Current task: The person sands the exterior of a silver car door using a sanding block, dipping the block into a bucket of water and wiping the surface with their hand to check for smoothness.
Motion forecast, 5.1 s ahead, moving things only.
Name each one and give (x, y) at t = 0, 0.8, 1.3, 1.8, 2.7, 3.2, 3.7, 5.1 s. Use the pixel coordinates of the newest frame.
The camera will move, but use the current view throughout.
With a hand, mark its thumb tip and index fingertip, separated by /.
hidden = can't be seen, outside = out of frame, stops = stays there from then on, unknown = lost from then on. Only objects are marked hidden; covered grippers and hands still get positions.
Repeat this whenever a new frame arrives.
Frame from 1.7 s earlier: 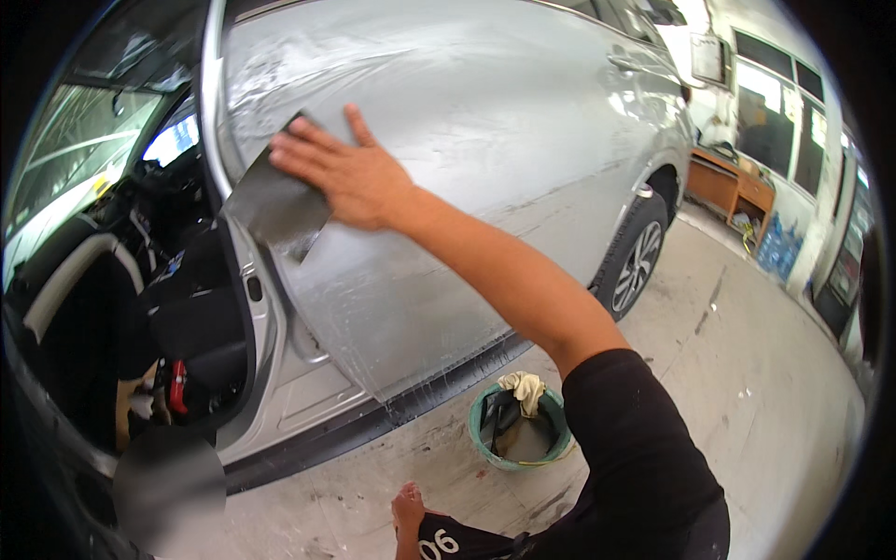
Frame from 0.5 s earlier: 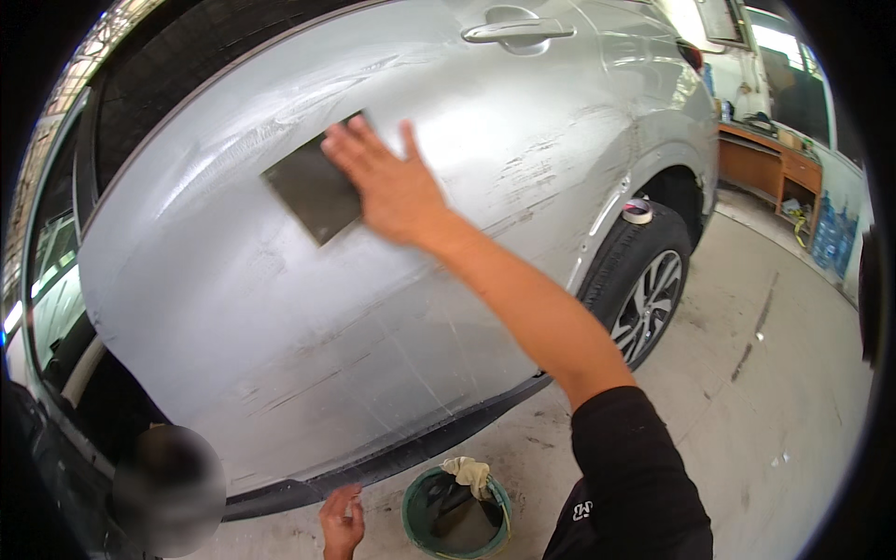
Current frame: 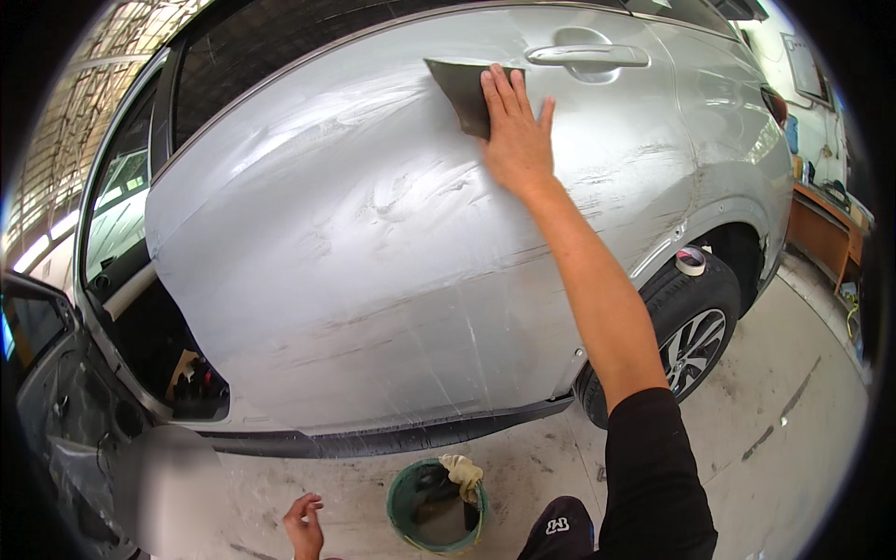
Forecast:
dark sandpaper sanding block: (476, 95) (386, 131) (482, 88) (361, 160) (480, 90) (460, 133) (377, 528) (362, 129)
left hand: (320, 502)/(320, 493) (326, 521)/(323, 508) (331, 530)/(329, 522) (340, 526)/(339, 519) (380, 507)/(383, 502) (357, 555)/(357, 551) outside/(354, 559) (316, 534)/(316, 535)
right hand: (484, 122)/(478, 74) (416, 146)/(391, 104) (496, 114)/(489, 63) (388, 170)/(364, 133) (484, 121)/(494, 73) (476, 158)/(471, 111) (385, 521)/(381, 518) (367, 155)/(368, 104)

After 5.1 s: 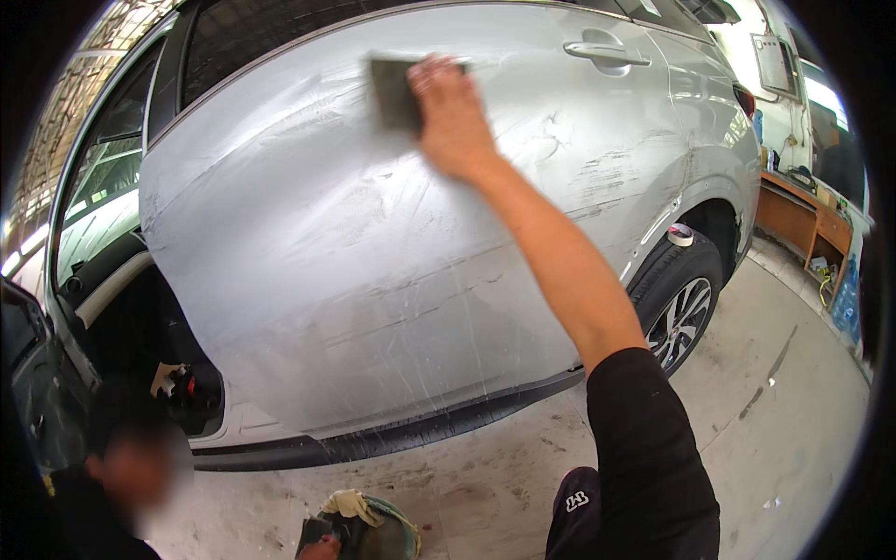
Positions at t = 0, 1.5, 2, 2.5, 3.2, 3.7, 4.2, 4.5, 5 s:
dark sandpaper sanding block: (409, 92) (524, 34) (506, 64) (524, 57) (458, 102) (545, 41) (388, 152) (533, 78) (528, 57)
left hand: (337, 548)/(336, 549) outside outside outside outside outside (376, 558)/(369, 552) outside outside
right hand: (409, 120)/(418, 69) (518, 59)/(532, 28) (513, 86)/(513, 55) (516, 86)/(529, 49) (475, 120)/(471, 79) (532, 68)/(549, 37) (411, 160)/(397, 123) (526, 112)/(542, 72) (503, 85)/(529, 57)

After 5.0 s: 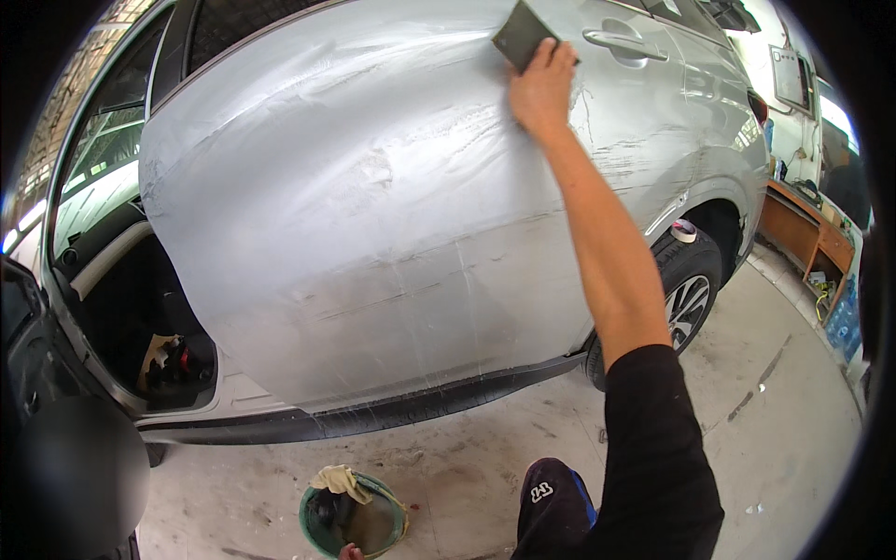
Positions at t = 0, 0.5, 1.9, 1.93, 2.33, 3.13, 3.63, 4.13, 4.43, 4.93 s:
dark sandpaper sanding block: (529, 39) (490, 51) (478, 38) (430, 55) (487, 50) (270, 185) (320, 110) (520, 36) (269, 149) (348, 105)
left hand: (352, 548)/(347, 544) (352, 547)/(347, 542) (350, 549)/(345, 543) (351, 549)/(345, 543) (347, 548)/(342, 543) (369, 534)/(364, 528) (367, 537)/(363, 531) (364, 543)/(359, 538) (366, 536)/(361, 532) (354, 544)/(350, 539)
right hand: (502, 65)/(531, 39) (494, 72)/(511, 35) (463, 55)/(491, 26) (443, 66)/(463, 32) (485, 74)/(507, 35) (307, 180)/(281, 149) (344, 123)/(333, 78) (502, 58)/(523, 29) (311, 144)/(293, 111) (378, 103)/(374, 71)

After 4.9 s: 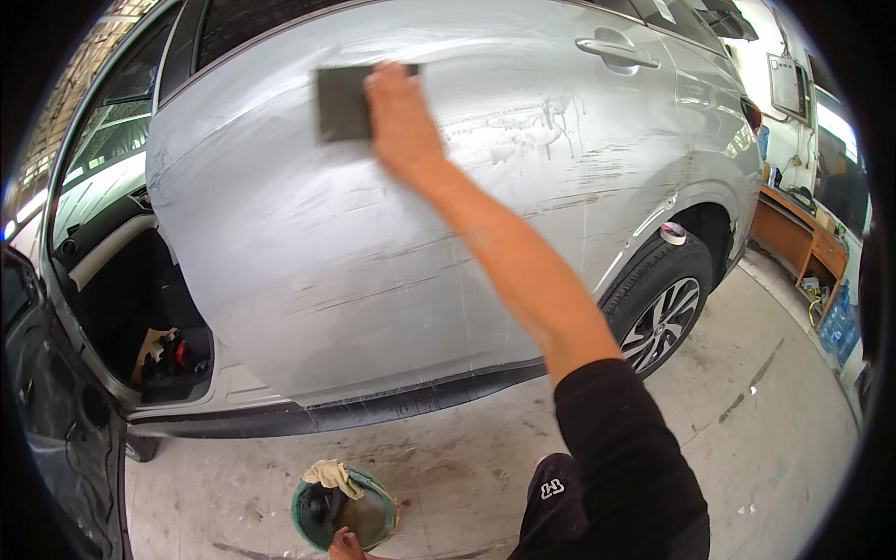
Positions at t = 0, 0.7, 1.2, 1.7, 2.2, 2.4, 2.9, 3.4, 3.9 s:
dark sandpaper sanding block: (358, 102) (359, 136) (537, 56) (527, 56) (443, 66) (562, 34) (289, 153) (322, 166) (466, 77)
right hand: (388, 101)/(385, 71) (401, 128)/(388, 94) (523, 82)/(544, 51) (528, 71)/(547, 43) (467, 80)/(459, 46) (540, 56)/(566, 36) (327, 145)/(301, 118) (362, 160)/(340, 128) (492, 98)/(488, 60)

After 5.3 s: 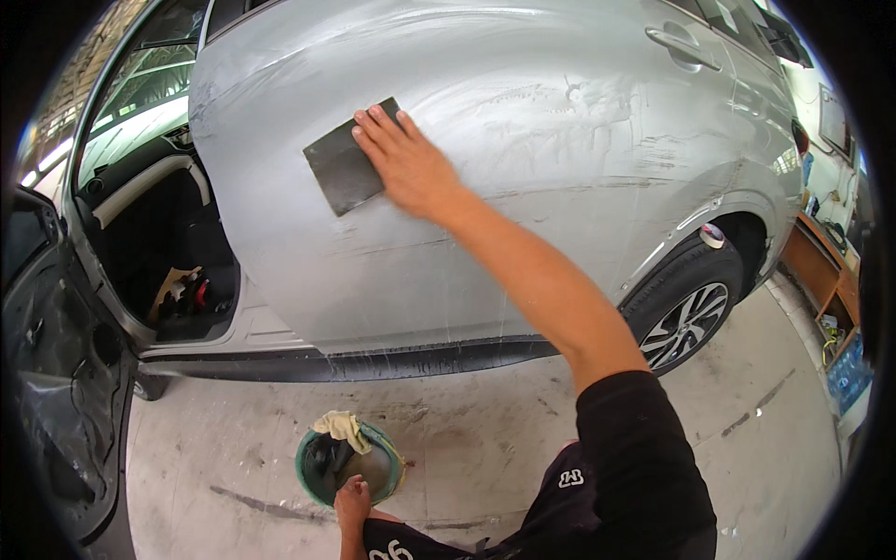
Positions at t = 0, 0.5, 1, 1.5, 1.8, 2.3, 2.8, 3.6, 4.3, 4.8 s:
dark sandpaper sanding block: (356, 157) (489, 337) (518, 421) (519, 433) (526, 427) (521, 433) (523, 433) (514, 433) (521, 429) (512, 411)
green bucket with yellow rag: (349, 462) (349, 462) (356, 466) (454, 477) (466, 474) stops
left hand: (361, 485)/(357, 479) (395, 478)/(381, 477) (407, 484)/(402, 482) (500, 525)/(491, 514) (458, 401)/(449, 367) (468, 261)/(435, 219) (412, 259)/(371, 228) (507, 248)/(482, 202) (361, 256)/(310, 239) (304, 258)/(255, 257)
right hand: (398, 150)/(368, 120) (500, 357)/(497, 322) (519, 438)/(520, 435) (521, 446)/(520, 436) (530, 443)/(531, 434) (525, 446)/(527, 436) (525, 446)/(528, 443) (516, 445)/(517, 437) stops

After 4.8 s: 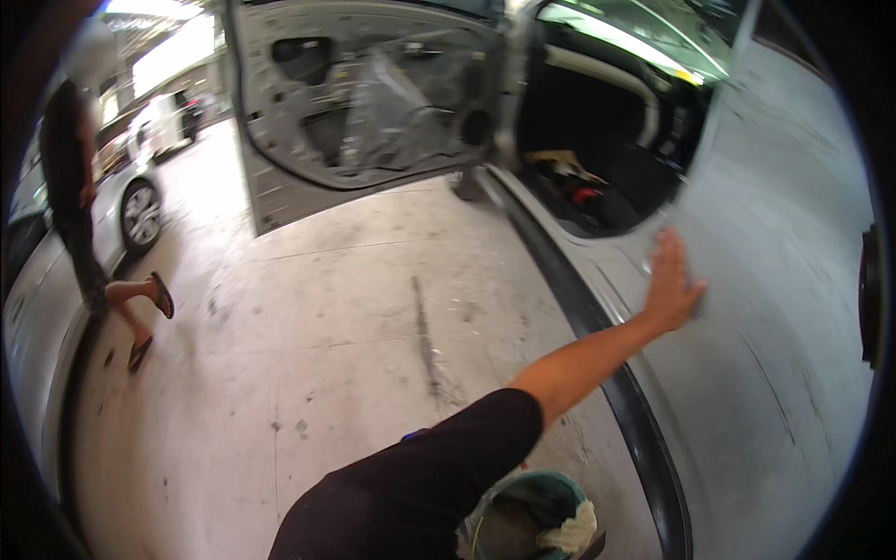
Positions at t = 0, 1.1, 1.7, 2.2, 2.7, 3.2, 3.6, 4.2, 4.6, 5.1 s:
dark sandpaper sanding block: (596, 546) (581, 549) (595, 543) (602, 526) (600, 507) (562, 480) (543, 465) (537, 492) (532, 503) (523, 496)
left hand: (703, 284)/(680, 235) (787, 455)/(817, 404) (775, 517)/(815, 487) unknown
right hand: outside (569, 556)/(579, 552) (583, 548)/(596, 541) (589, 531)/(604, 523) (586, 511)/(605, 502) (557, 493)/(572, 485) (542, 475)/(552, 471) (533, 498)/(530, 499) (524, 521)/(523, 521) (530, 508)/(531, 507)

